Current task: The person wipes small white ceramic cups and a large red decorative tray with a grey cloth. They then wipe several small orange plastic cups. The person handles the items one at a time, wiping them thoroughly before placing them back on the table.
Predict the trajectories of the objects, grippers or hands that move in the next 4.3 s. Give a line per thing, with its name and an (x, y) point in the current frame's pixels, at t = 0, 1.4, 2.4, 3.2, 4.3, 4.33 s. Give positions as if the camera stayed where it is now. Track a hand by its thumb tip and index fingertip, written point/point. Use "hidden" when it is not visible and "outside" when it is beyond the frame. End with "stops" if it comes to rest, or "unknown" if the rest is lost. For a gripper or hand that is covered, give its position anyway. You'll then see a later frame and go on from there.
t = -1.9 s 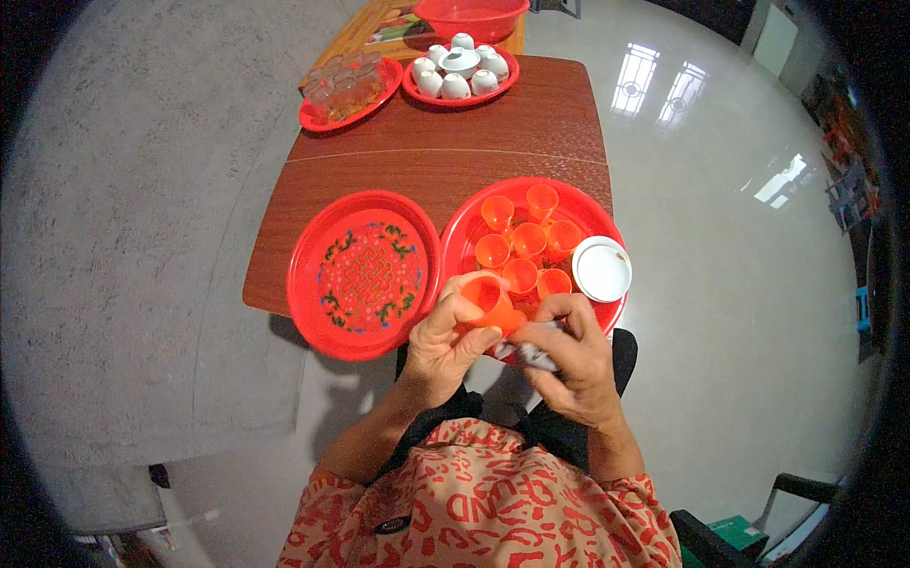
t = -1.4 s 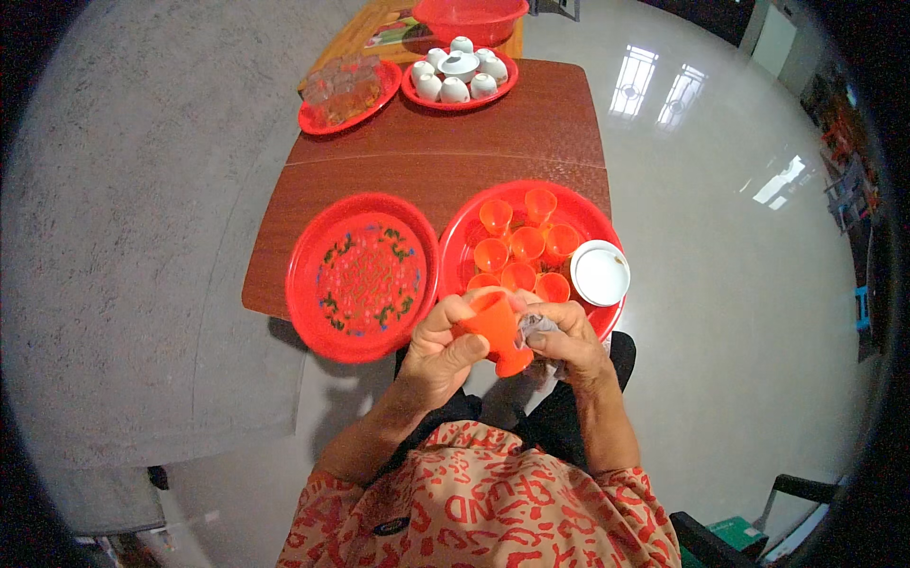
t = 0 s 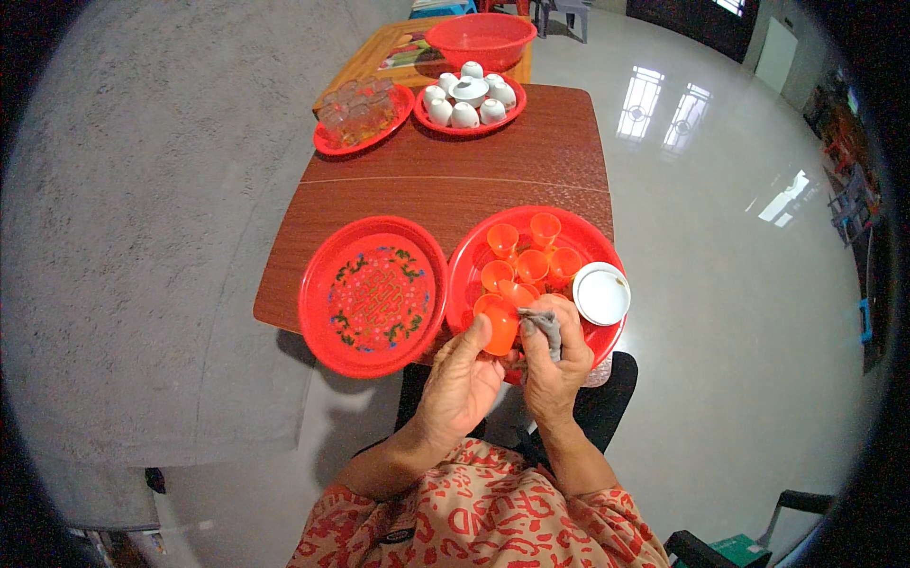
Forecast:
grey cloth: (546, 329) (517, 331) (514, 346) (528, 333) (535, 360) (535, 359)
small orange plastic stemmed cup: (499, 319) (488, 313) (488, 334) (502, 348) (491, 320) (491, 319)
left hand: (477, 318)/(497, 302) (459, 299)/(503, 297) (508, 357)/(508, 343) (508, 371)/(504, 355) (483, 341)/(486, 310) (482, 339)/(486, 309)
right hand: (525, 324)/(532, 309) (499, 339)/(515, 302) (522, 367)/(504, 339) (522, 350)/(513, 315) (532, 343)/(515, 328) (530, 342)/(514, 325)

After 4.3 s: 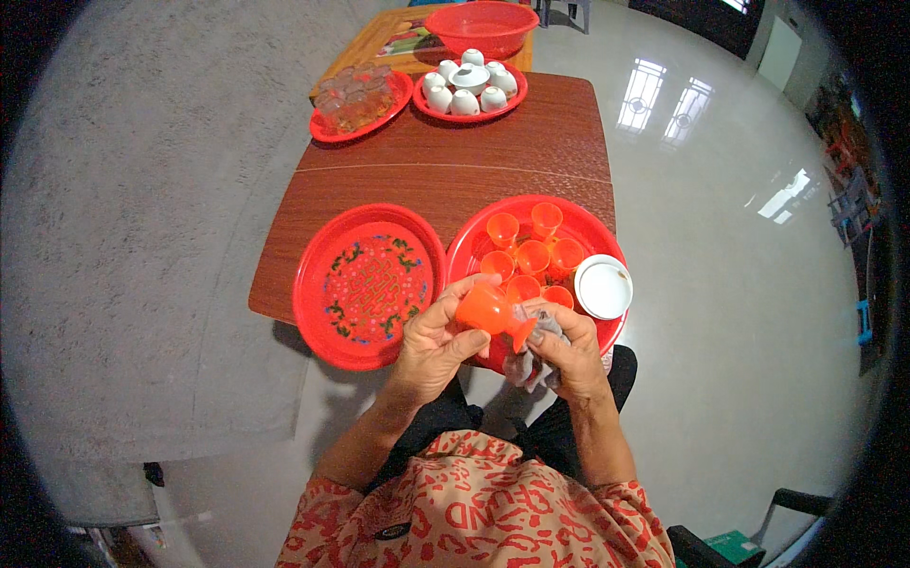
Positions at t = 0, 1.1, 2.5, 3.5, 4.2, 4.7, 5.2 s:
grey cloth: (536, 354) (504, 369) (390, 329) (412, 398) (488, 420) (523, 432) (581, 389)
small orange plastic stemmed cup: (492, 314) (459, 344) (362, 231) stops
small orange plastic stemmed cup: (488, 300) (488, 300) (488, 300) (488, 300) (480, 314) (505, 323) (525, 336)
left hand: (482, 334)/(486, 302) (468, 364)/(461, 322) (382, 243)/(361, 221) (403, 303)/(394, 284) (483, 331)/(476, 295) (484, 342)/(494, 299) (511, 343)/(520, 328)
right hand: (531, 337)/(515, 319) (487, 375)/(483, 329) (376, 325)/(389, 284) (408, 414)/(399, 383) (478, 438)/(473, 402) (509, 449)/(507, 412) (555, 393)/(573, 369)

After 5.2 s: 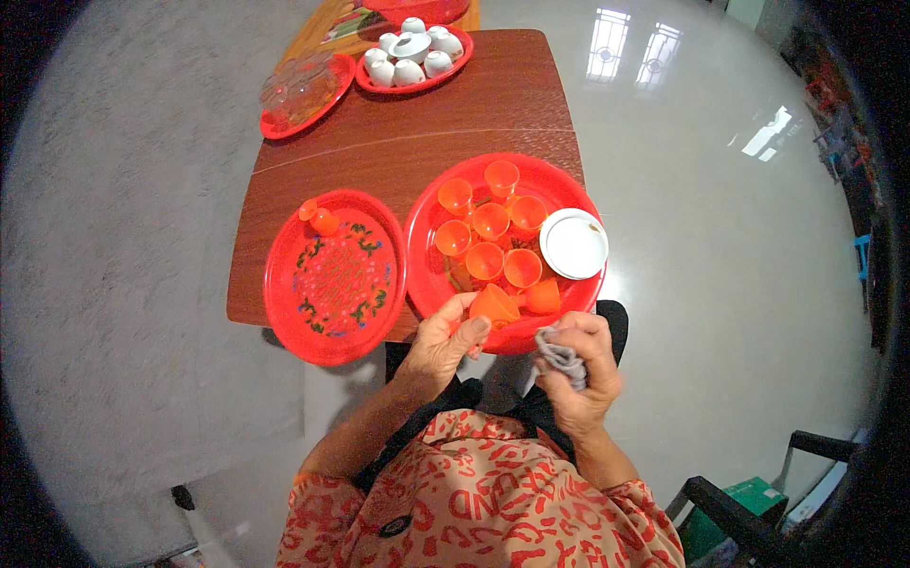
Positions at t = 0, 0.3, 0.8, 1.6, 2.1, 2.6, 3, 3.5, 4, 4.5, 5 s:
grey cloth: (562, 358) (518, 352) (514, 325) (522, 334) (531, 357) (518, 342) (526, 356) (517, 354) (521, 351) (515, 335) (539, 328)
small orange plastic stemmed cup: (493, 308) (488, 313) (471, 326) (475, 333) (478, 342) (472, 334) (481, 338) (480, 340) (478, 331) (471, 333) (463, 297)
left hand: (481, 316)/(492, 298) (472, 322)/(490, 290) (450, 316)/(474, 306) (464, 323)/(477, 314) (476, 350)/(482, 320) (468, 330)/(479, 315) (484, 352)/(483, 316) (484, 366)/(495, 317) (485, 354)/(490, 308) (485, 359)/(486, 309) (463, 307)/(467, 265)
right hand: (536, 364)/(550, 338) (505, 356)/(514, 334) (522, 345)/(504, 309) (513, 356)/(501, 332) (528, 366)/(507, 346) (518, 353)/(501, 334) (521, 370)/(505, 346) (513, 365)/(499, 344) (514, 344)/(502, 329) (519, 350)/(502, 326) (529, 348)/(525, 313)

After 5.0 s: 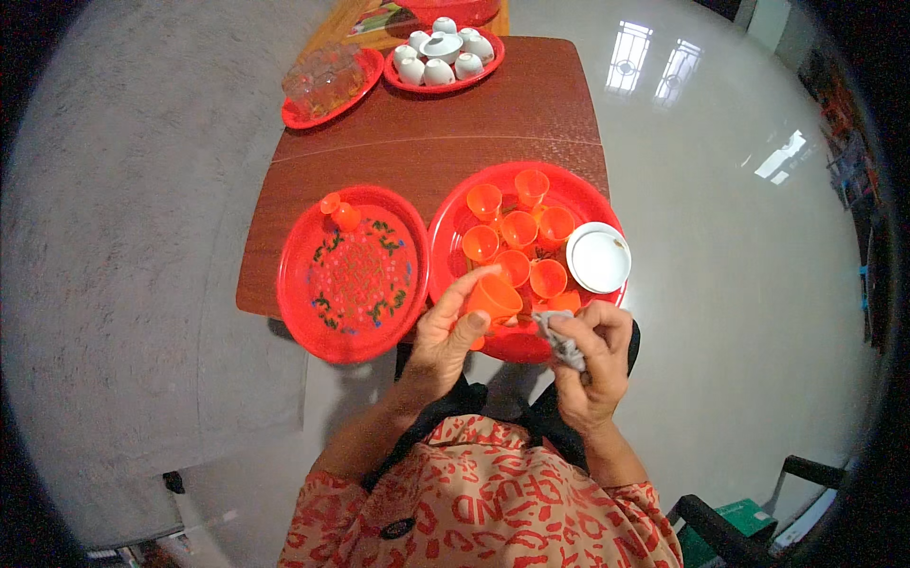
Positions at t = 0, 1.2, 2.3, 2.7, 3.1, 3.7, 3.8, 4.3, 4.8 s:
grey cloth: (562, 339) (542, 322) (548, 321) (531, 353) (543, 322) (543, 351) (550, 341) (520, 379) (551, 333)
small orange plastic stemmed cup: (492, 304) (503, 322) (508, 330) (500, 324) (505, 330) (508, 354) (515, 357) (509, 340) (522, 366)
left hand: (489, 314)/(494, 272) (487, 312)/(494, 290) (498, 353)/(496, 335) (500, 354)/(497, 336) (498, 351)/(505, 335) (505, 373)/(504, 360) (507, 378)/(508, 367) (504, 376)/(509, 356) (512, 393)/(511, 375)
right hand: (550, 358)/(551, 324) (527, 328)/(536, 289) (527, 331)/(531, 299) (523, 358)/(524, 326) (532, 334)/(527, 299) (529, 359)/(527, 325) (533, 354)/(529, 320) (516, 380)/(513, 353) (538, 348)/(527, 319)

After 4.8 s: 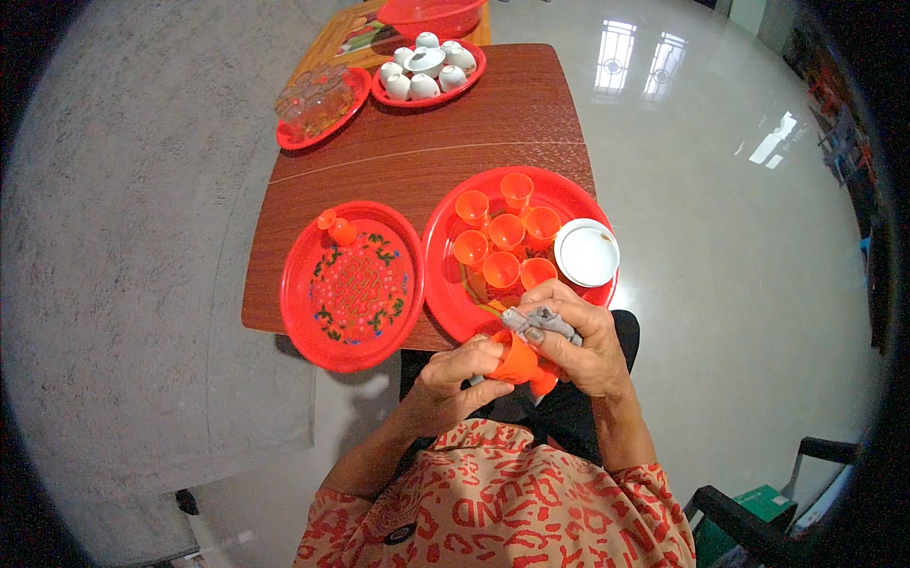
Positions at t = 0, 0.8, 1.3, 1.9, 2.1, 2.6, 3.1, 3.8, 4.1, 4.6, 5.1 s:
grey cloth: (542, 327) (542, 336) (552, 336) (542, 337) (550, 338) (532, 335) (536, 321) (552, 314) (540, 314) (541, 307) (524, 322)
small orange plastic stemmed cup: (518, 362) (520, 377) (499, 336) (519, 370) (520, 364) (495, 320) (496, 307) (509, 287) (503, 286) (503, 284) (508, 272)
left hand: (509, 389)/(507, 371) (507, 405)/(507, 388) (508, 362)/(503, 347) (508, 396)/(516, 381) (510, 388)/(514, 375) (507, 339)/(499, 333) (501, 310)/(502, 318) (484, 290)/(505, 273) (481, 286)/(503, 274) (479, 290)/(494, 284) (469, 283)/(508, 282)
right hand: (530, 343)/(517, 315) (534, 352)/(516, 330) (542, 349)/(535, 316) (542, 355)/(519, 334) (547, 355)/(527, 337) (536, 339)/(537, 305) (531, 331)/(527, 304) (531, 312)/(542, 282) (522, 319)/(534, 287) (531, 288)/(526, 274) (510, 322)/(520, 289)

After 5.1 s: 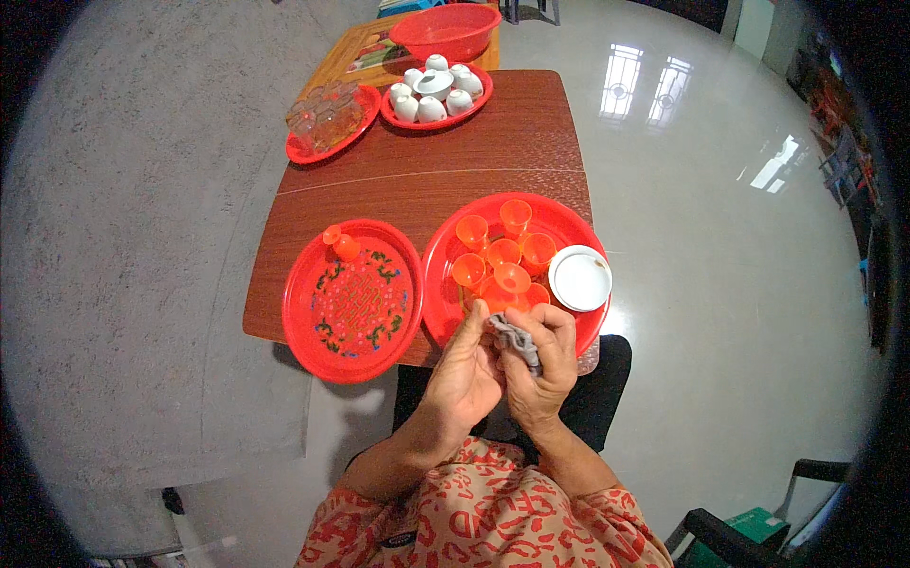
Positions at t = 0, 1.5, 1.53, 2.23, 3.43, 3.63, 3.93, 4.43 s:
grey cloth: (516, 342) (548, 355) (551, 353) (592, 359) (544, 350) (539, 346) (546, 332) (542, 333)
small orange plastic stemmed cup: (503, 294) (494, 322) (496, 321) (509, 330) (539, 385) (538, 382) (527, 366) (523, 369)
left hand: (465, 303)/(503, 304) (485, 319)/(492, 314) (485, 319)/(493, 316) (503, 341)/(503, 330) (522, 374)/(526, 359) (520, 378)/(529, 355) (519, 381)/(526, 363) (516, 385)/(522, 365)
right hand: (503, 341)/(514, 311) (544, 370)/(536, 332) (545, 367)/(539, 328) (581, 368)/(573, 329) (554, 391)/(527, 353) (539, 376)/(521, 345) (543, 355)/(526, 326) (546, 358)/(526, 329)

